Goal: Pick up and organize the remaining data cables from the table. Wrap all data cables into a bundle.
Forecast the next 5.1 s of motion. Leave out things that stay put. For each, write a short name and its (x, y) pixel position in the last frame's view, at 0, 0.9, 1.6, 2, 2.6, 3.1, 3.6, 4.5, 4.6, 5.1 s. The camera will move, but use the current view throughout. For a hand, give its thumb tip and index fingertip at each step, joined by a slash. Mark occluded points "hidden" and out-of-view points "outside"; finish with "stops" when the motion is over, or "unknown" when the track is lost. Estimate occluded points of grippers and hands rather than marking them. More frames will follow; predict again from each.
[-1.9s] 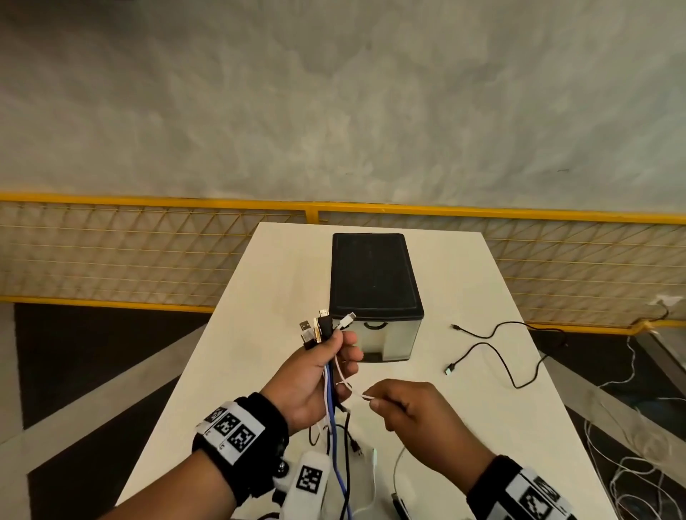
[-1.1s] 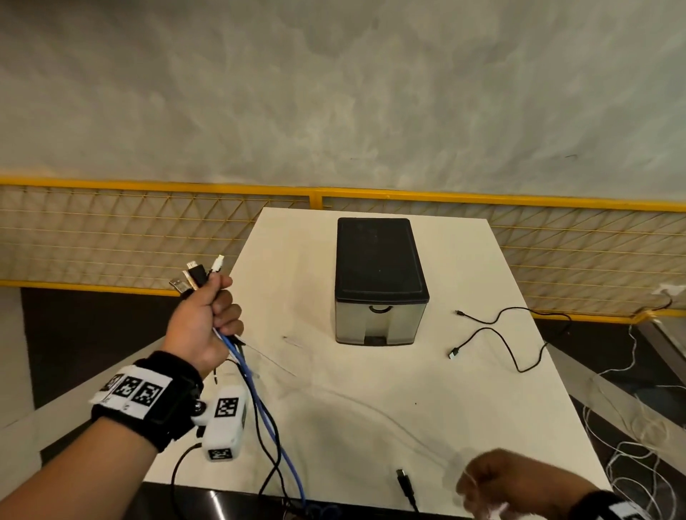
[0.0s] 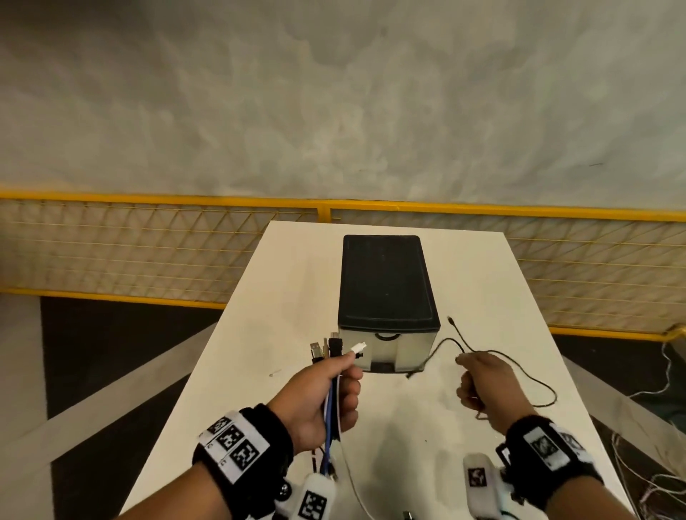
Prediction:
bundle of black, white and blue data cables: (330, 407) (351, 402) (300, 370) (339, 408) (359, 382) (294, 314) (320, 328) (383, 410) (367, 383) (296, 321)
thin black data cable: (493, 362) (484, 424) (388, 467) (424, 496) hidden hidden hidden hidden hidden hidden
left hand: (356, 354)/(361, 378) (375, 345)/(377, 356) (296, 293)/(307, 301) (366, 336)/(375, 349) (380, 334)/(370, 346) (278, 201)/(274, 238) (317, 207)/(305, 243) (404, 283)/(385, 320) (380, 258)/(356, 301) (245, 153)/(222, 208)
right hand: (462, 361)/(459, 368) (384, 451)/(386, 458) outside (401, 493)/(407, 408) (344, 395)/(335, 398) (386, 519)/(382, 518) outside/(423, 431) (347, 449)/(354, 436) (346, 480)/(350, 498) outside

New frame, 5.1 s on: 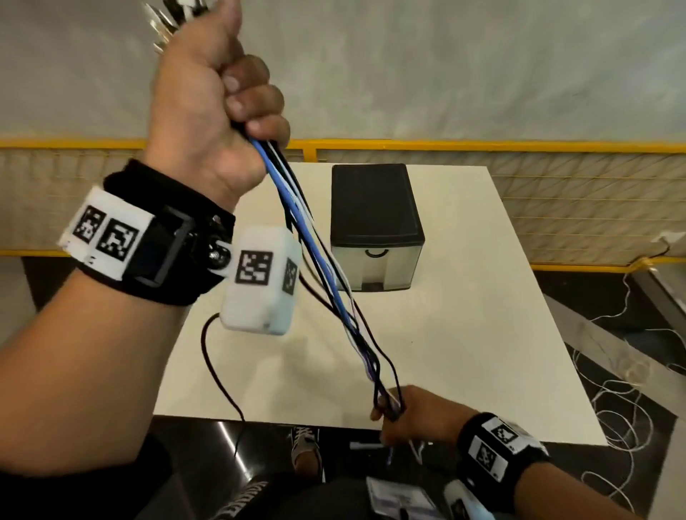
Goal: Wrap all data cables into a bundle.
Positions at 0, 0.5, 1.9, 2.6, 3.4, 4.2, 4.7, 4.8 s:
bundle of black, white and blue data cables: (295, 204) (361, 276) (346, 265) (347, 263) (346, 275) (347, 328) (353, 335) (357, 332)
left hand: (241, 14)/(225, 65) (393, 204)/(406, 231) (341, 197)/(354, 204) (322, 222)/(329, 206) (338, 193)/(338, 237) (374, 307)/(356, 322) (380, 354)/(369, 357) (369, 363)/(360, 360)
right hand: (379, 445)/(374, 421) (334, 296)/(337, 258) (344, 289)/(342, 287) (357, 281)/(341, 294) (345, 311)/(357, 320) (363, 328)/(372, 333) (365, 339)/(366, 307) (361, 339)/(366, 308)

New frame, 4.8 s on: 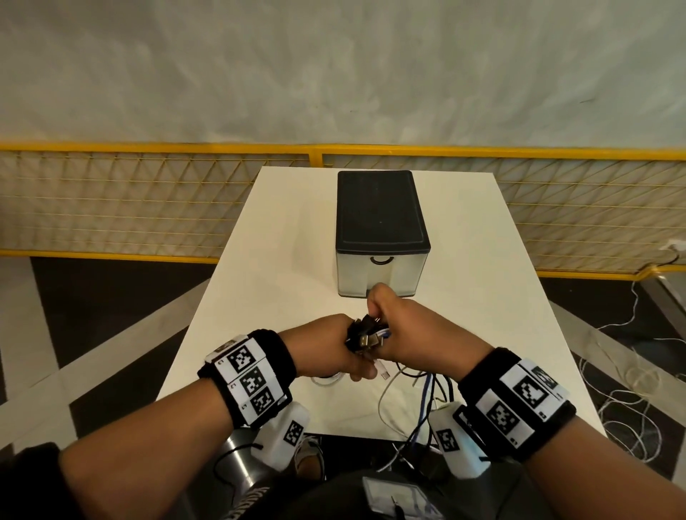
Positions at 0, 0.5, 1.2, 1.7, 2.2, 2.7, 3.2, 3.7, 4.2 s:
bundle of black, white and blue data cables: (362, 341) (352, 335) (359, 298) (359, 299) (344, 296) (335, 293) (353, 326) (347, 326) (353, 320)
left hand: (374, 373)/(366, 370) (380, 337)/(370, 345) (364, 258)/(382, 267) (383, 285)/(390, 289) (372, 281)/(361, 291) (369, 270)/(353, 279) (372, 359)/(384, 335) (364, 337)/(365, 333) (381, 321)/(383, 320)
right hand: (367, 348)/(372, 317) (369, 326)/(379, 307) (371, 304)/(371, 250) (366, 333)/(394, 231) (351, 336)/(377, 255) (353, 369)/(371, 371) (367, 354)/(359, 344) (377, 341)/(378, 343) (382, 286)/(380, 300)

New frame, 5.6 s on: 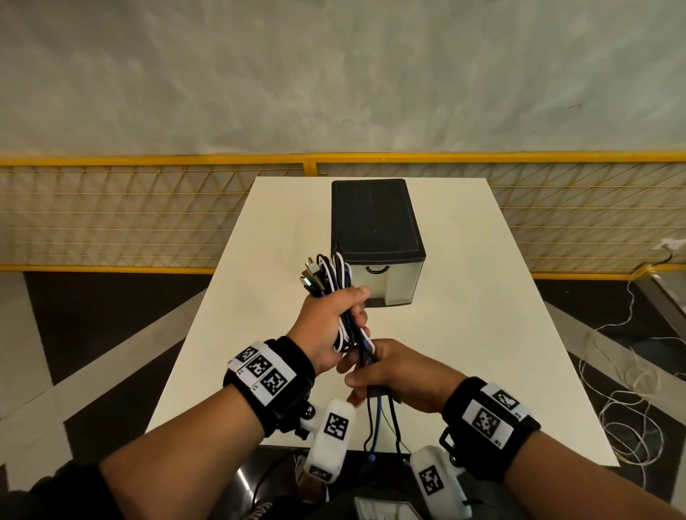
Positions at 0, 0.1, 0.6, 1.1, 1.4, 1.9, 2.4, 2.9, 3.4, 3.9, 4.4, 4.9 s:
bundle of black, white and blue data cables: (340, 306) (334, 293) (331, 352) (343, 350) (342, 360) (334, 332) (352, 327) (352, 322) (337, 303) (332, 316) (342, 358) (351, 359)
left hand: (368, 290)/(358, 300) (360, 278)/(349, 287) (356, 357)/(347, 359) (365, 373)/(372, 361) (364, 377)/(370, 369) (356, 341)/(353, 340) (380, 322)/(385, 311) (378, 324)/(384, 310) (360, 304)/(363, 314) (356, 319)/(353, 328) (362, 379)/(364, 379) (376, 380)/(384, 361)
right hand: (348, 384)/(342, 371) (354, 387)/(347, 383) (376, 367)/(377, 360) (364, 370)/(361, 350) (365, 356)/(370, 331) (389, 327)/(392, 339) (362, 297)/(346, 297) (361, 288)/(359, 277) (343, 374)/(339, 323) (373, 379)/(372, 377) (357, 368)/(366, 335) (364, 363)/(362, 310)

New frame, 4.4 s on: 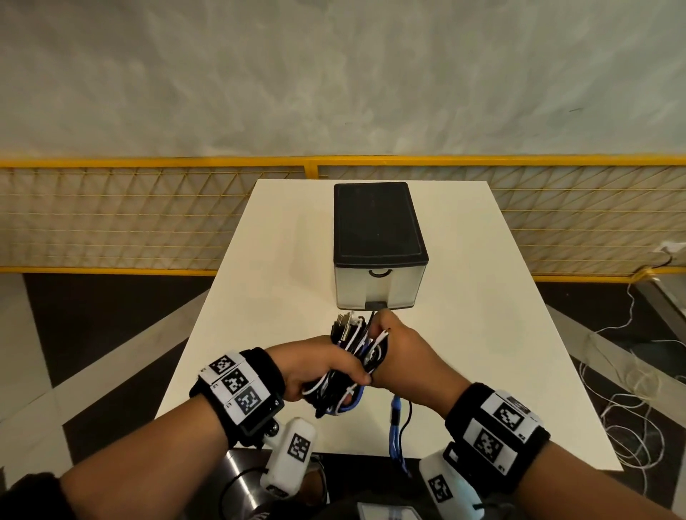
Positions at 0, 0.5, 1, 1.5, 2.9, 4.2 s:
bundle of black, white and blue data cables: (346, 362) (355, 364) (336, 310) (360, 338) (332, 328) (361, 342)
left hand: (366, 384)/(368, 383) (380, 385)/(389, 365) (359, 320)/(361, 320) (384, 348)/(390, 328) (355, 346)/(364, 329) (379, 358)/(390, 337)
right hand: (361, 372)/(371, 339) (368, 367)/(367, 314) (381, 333)/(375, 339) (380, 284)/(347, 293) (382, 389)/(374, 356) (391, 311)/(360, 310)

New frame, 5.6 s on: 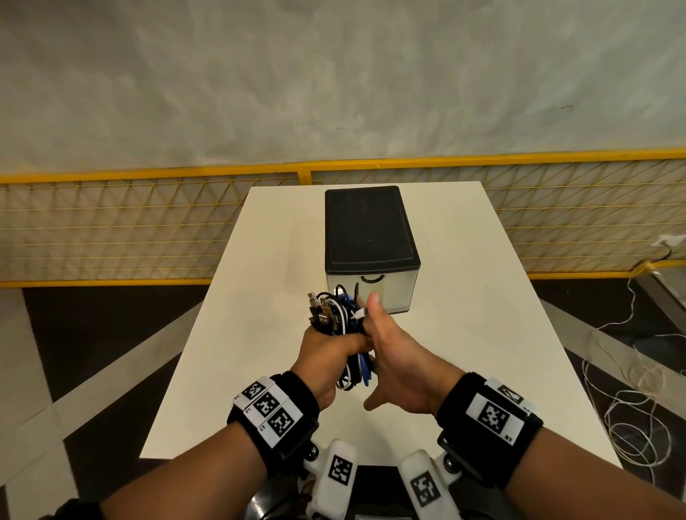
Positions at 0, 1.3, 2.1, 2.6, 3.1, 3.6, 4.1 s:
bundle of black, white and blue data cables: (347, 338) (337, 335) (315, 316) (343, 348) (361, 351) (363, 356) (349, 341)
left hand: (371, 345)/(373, 321) (360, 341)/(367, 328) (338, 318)/(340, 321) (365, 349)/(367, 353) (378, 365)/(389, 342) (385, 370)/(397, 344) (366, 358)/(374, 340)
right hand: (370, 292)/(333, 307) (362, 297)/(326, 306) (392, 327)/(392, 342) (383, 327)/(371, 330) (342, 326)/(341, 323) (345, 327)/(349, 312) (330, 321)/(337, 299)

